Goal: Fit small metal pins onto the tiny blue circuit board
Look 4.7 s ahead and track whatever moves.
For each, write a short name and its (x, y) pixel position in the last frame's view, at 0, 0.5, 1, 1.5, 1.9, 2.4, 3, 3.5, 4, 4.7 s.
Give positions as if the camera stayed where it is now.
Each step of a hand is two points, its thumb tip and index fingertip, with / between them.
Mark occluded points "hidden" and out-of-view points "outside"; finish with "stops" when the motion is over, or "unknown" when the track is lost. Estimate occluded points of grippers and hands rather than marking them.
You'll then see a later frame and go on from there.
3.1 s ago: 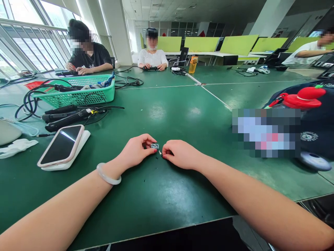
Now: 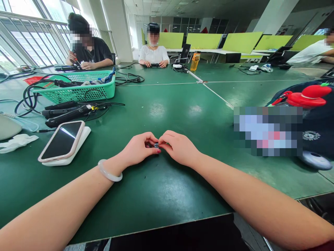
right hand: (162, 143)/(160, 146) (162, 147)/(163, 147) (159, 152)/(160, 152) (162, 144)/(163, 146) (162, 143)/(164, 145) (161, 143)/(163, 144) (169, 140)/(165, 138) (168, 146)/(168, 149) (168, 151)/(170, 152) (170, 149)/(172, 150)

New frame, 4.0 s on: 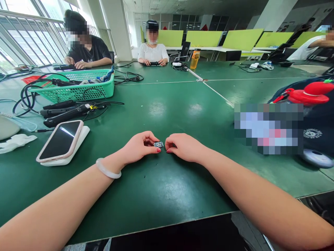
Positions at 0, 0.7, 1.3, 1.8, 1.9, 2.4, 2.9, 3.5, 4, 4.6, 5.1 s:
small silver metal component: (166, 145) (166, 145) (166, 148) (166, 146) (166, 140) (159, 145) (157, 139) hidden hidden hidden hidden
left hand: (161, 151)/(157, 144) (161, 151)/(158, 144) (161, 151)/(158, 145) (161, 150)/(158, 144) (161, 150)/(157, 144) (162, 152)/(157, 145) (160, 146)/(158, 139) (160, 141)/(162, 137) (114, 129)/(116, 126) (106, 129)/(105, 127) (111, 122)/(113, 120)
right hand: (168, 150)/(169, 151) (170, 148)/(172, 149) (169, 143)/(170, 146) (171, 142)/(171, 146) (171, 139)/(171, 143) (164, 142)/(162, 146) (163, 143)/(163, 141) (155, 145)/(162, 144) (167, 133)/(174, 140) (168, 137)/(171, 143) (166, 139)/(168, 144)

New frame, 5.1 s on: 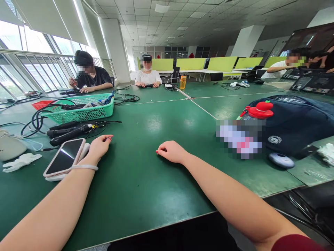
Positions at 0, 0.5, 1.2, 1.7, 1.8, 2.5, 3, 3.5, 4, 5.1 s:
left hand: (112, 139)/(113, 137) (150, 150)/(153, 145) (148, 147)/(150, 147) (149, 152)/(150, 144) (150, 153)/(151, 146) (150, 154)/(151, 147) (152, 155)/(153, 148) (150, 155)/(153, 147) (148, 153)/(151, 148) (150, 156)/(152, 152)
right hand: (158, 151)/(160, 156) (154, 159)/(153, 153) (151, 160)/(150, 159) (156, 154)/(155, 155) (155, 154)/(155, 155) (155, 149)/(154, 146) (153, 151)/(155, 154) (152, 152)/(154, 155) (155, 157)/(159, 157) (154, 151)/(154, 154)

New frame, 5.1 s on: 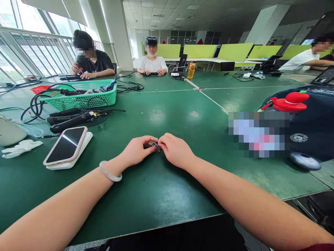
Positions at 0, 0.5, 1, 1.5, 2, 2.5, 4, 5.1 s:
left hand: (157, 148)/(159, 144) (159, 151)/(157, 144) (157, 149)/(155, 143) (159, 150)/(152, 144) (158, 149)/(152, 143) (157, 147)/(151, 142) (156, 143)/(152, 142) (159, 152)/(155, 146)
right hand: (161, 144)/(161, 147) (160, 144)/(160, 146) (163, 148)/(164, 151) (161, 144)/(162, 147) (161, 144)/(161, 147) (161, 149)/(158, 146) (159, 143)/(156, 142) (165, 142)/(160, 139)

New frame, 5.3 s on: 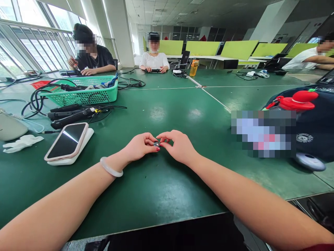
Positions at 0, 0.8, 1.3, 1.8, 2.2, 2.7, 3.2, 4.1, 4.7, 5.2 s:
small silver metal component: hidden hidden hidden hidden hidden hidden (165, 145) (157, 144) (157, 142) hidden
left hand: (161, 150)/(156, 144) (159, 145)/(154, 141) (158, 147)/(153, 142) (160, 150)/(155, 144) (160, 150)/(156, 145) (160, 151)/(156, 145) (160, 150)/(156, 144) (161, 150)/(156, 144) (160, 146)/(158, 141) (159, 144)/(161, 139)
right hand: (163, 144)/(157, 140) (159, 147)/(159, 148) (161, 146)/(163, 149) (160, 142)/(159, 146) (159, 143)/(158, 146) (160, 144)/(160, 145) (167, 140)/(165, 143) (161, 144)/(160, 146) (159, 145)/(161, 144) (154, 147)/(158, 144)

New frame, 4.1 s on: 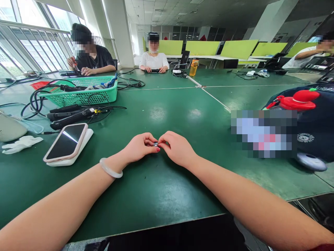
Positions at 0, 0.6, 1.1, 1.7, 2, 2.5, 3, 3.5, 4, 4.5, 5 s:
left hand: (161, 150)/(156, 144) (159, 146)/(158, 142) (159, 144)/(161, 140) (107, 134)/(113, 131) (108, 133)/(110, 132) (111, 128)/(114, 128) (148, 125)/(149, 122) (153, 136)/(156, 133) (159, 143)/(165, 140) (159, 142)/(165, 139) (159, 144)/(166, 143)
right hand: (160, 144)/(159, 146) (159, 146)/(161, 144) (154, 147)/(158, 145) (160, 138)/(162, 142) (160, 138)/(163, 144) (160, 135)/(162, 142) (162, 131)/(162, 138) (161, 134)/(160, 134) (161, 143)/(158, 142) stops

